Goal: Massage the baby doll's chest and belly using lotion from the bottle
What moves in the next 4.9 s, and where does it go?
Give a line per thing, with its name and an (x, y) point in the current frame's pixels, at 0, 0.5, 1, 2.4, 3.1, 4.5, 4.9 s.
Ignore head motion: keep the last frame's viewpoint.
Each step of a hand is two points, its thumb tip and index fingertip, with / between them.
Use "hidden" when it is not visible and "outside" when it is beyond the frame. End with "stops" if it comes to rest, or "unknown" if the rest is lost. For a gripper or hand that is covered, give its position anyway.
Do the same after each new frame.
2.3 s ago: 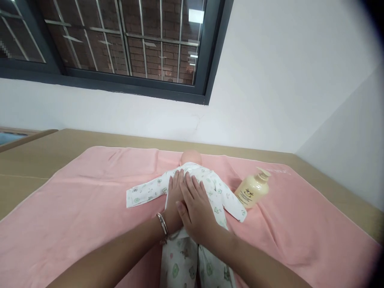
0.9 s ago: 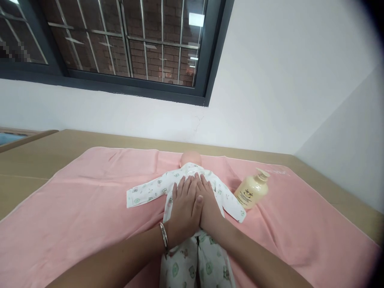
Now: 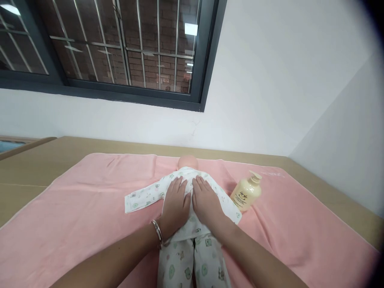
left hand: (187, 194)/(188, 182) (187, 194)/(187, 179) (188, 198)/(188, 183) (189, 204)/(193, 207) (189, 199)/(190, 184) (189, 205)/(193, 199) (188, 201)/(191, 186)
right hand: (196, 193)/(193, 179) (195, 186)/(192, 175) (195, 190)/(194, 179) (196, 209)/(193, 191) (195, 194)/(193, 181) (197, 209)/(191, 193) (194, 194)/(191, 180)

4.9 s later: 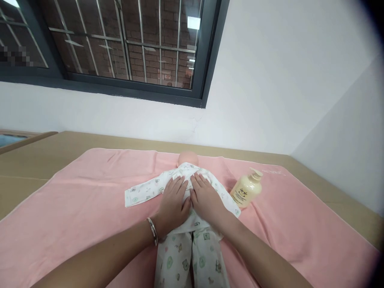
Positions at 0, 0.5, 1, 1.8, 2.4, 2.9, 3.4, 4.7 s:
left hand: (187, 197)/(190, 182) (186, 195)/(186, 178) (187, 199)/(192, 195) (185, 192)/(187, 178) (183, 194)/(184, 177) (183, 194)/(184, 176) (237, 191)/(246, 192) (179, 168)/(207, 176)
right hand: (193, 190)/(191, 177) (192, 186)/(193, 172) (194, 203)/(191, 186) (191, 189)/(193, 174) (191, 188)/(190, 171) (187, 194)/(183, 176) (273, 175)/(258, 167) (169, 242)/(167, 217)

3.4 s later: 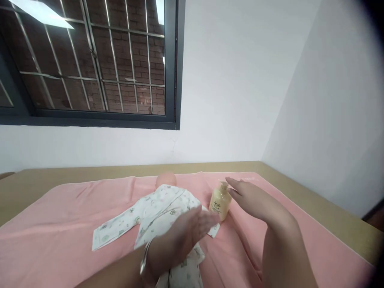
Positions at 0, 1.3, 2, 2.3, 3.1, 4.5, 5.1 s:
left hand: (200, 209)/(213, 208) (143, 197)/(174, 200) (139, 216)/(166, 206) unknown
right hand: (233, 188)/(224, 182) (133, 284)/(125, 252) outside/(114, 284) (160, 222)/(158, 197) (163, 216)/(156, 206) (170, 209)/(171, 196) (169, 208)/(166, 195)

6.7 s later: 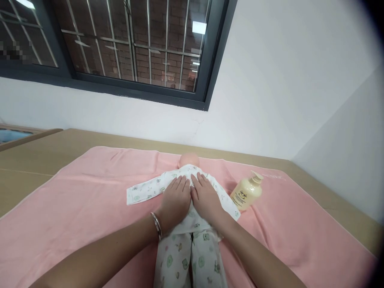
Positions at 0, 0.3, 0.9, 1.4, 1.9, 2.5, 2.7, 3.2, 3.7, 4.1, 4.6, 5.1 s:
left hand: (187, 192)/(191, 182) (189, 188)/(189, 179) (186, 186)/(186, 174) (187, 188)/(187, 177) (189, 191)/(191, 181) (191, 192)/(191, 183) (189, 190)/(187, 175) (187, 189)/(187, 177) (187, 191)/(190, 183) (188, 189)/(186, 175) (187, 192)/(188, 180) (186, 194)/(193, 184)
right hand: (193, 188)/(192, 176) (194, 186)/(192, 176) (194, 184)/(192, 175) (193, 187)/(191, 177) (195, 190)/(190, 179) (195, 195)/(193, 182) (193, 184)/(194, 172) (192, 185)/(192, 176) (193, 190)/(190, 181) (193, 183)/(193, 172) (193, 188)/(193, 178) (191, 196)/(188, 182)

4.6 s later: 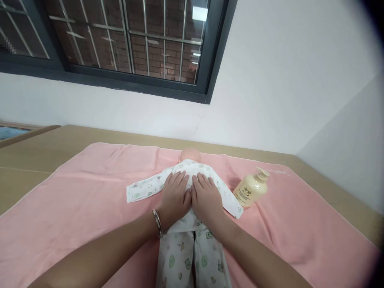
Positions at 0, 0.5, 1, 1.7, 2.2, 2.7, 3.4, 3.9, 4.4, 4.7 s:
left hand: (188, 189)/(189, 176) (188, 191)/(195, 181) (189, 187)/(192, 177) (188, 189)/(193, 180) (188, 184)/(190, 173) (189, 186)/(191, 175) (190, 184)/(187, 167) (186, 182)/(186, 168) (188, 184)/(188, 170) (190, 189)/(192, 184)
right hand: (195, 185)/(194, 174) (192, 193)/(189, 179) (194, 185)/(192, 172) (195, 186)/(193, 175) (197, 178)/(195, 169) (196, 180)/(194, 172) (202, 177)/(198, 168) (206, 175)/(204, 162) (195, 182)/(195, 168) (195, 189)/(195, 176)

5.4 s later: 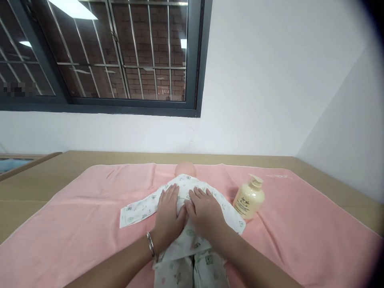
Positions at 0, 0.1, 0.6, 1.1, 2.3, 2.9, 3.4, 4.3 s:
left hand: (183, 204)/(182, 189) (183, 203)/(183, 188) (182, 203)/(180, 187) (182, 204)/(182, 193) (174, 203)/(167, 185) (183, 207)/(190, 195) (233, 182)/(240, 181) (201, 180)/(214, 183)
right hand: (189, 201)/(189, 190) (189, 198)/(189, 185) (189, 198)/(188, 186) (189, 201)/(187, 194) (185, 205)/(182, 189) (238, 226)/(224, 191) (262, 183)/(255, 173) (259, 168)/(260, 181)

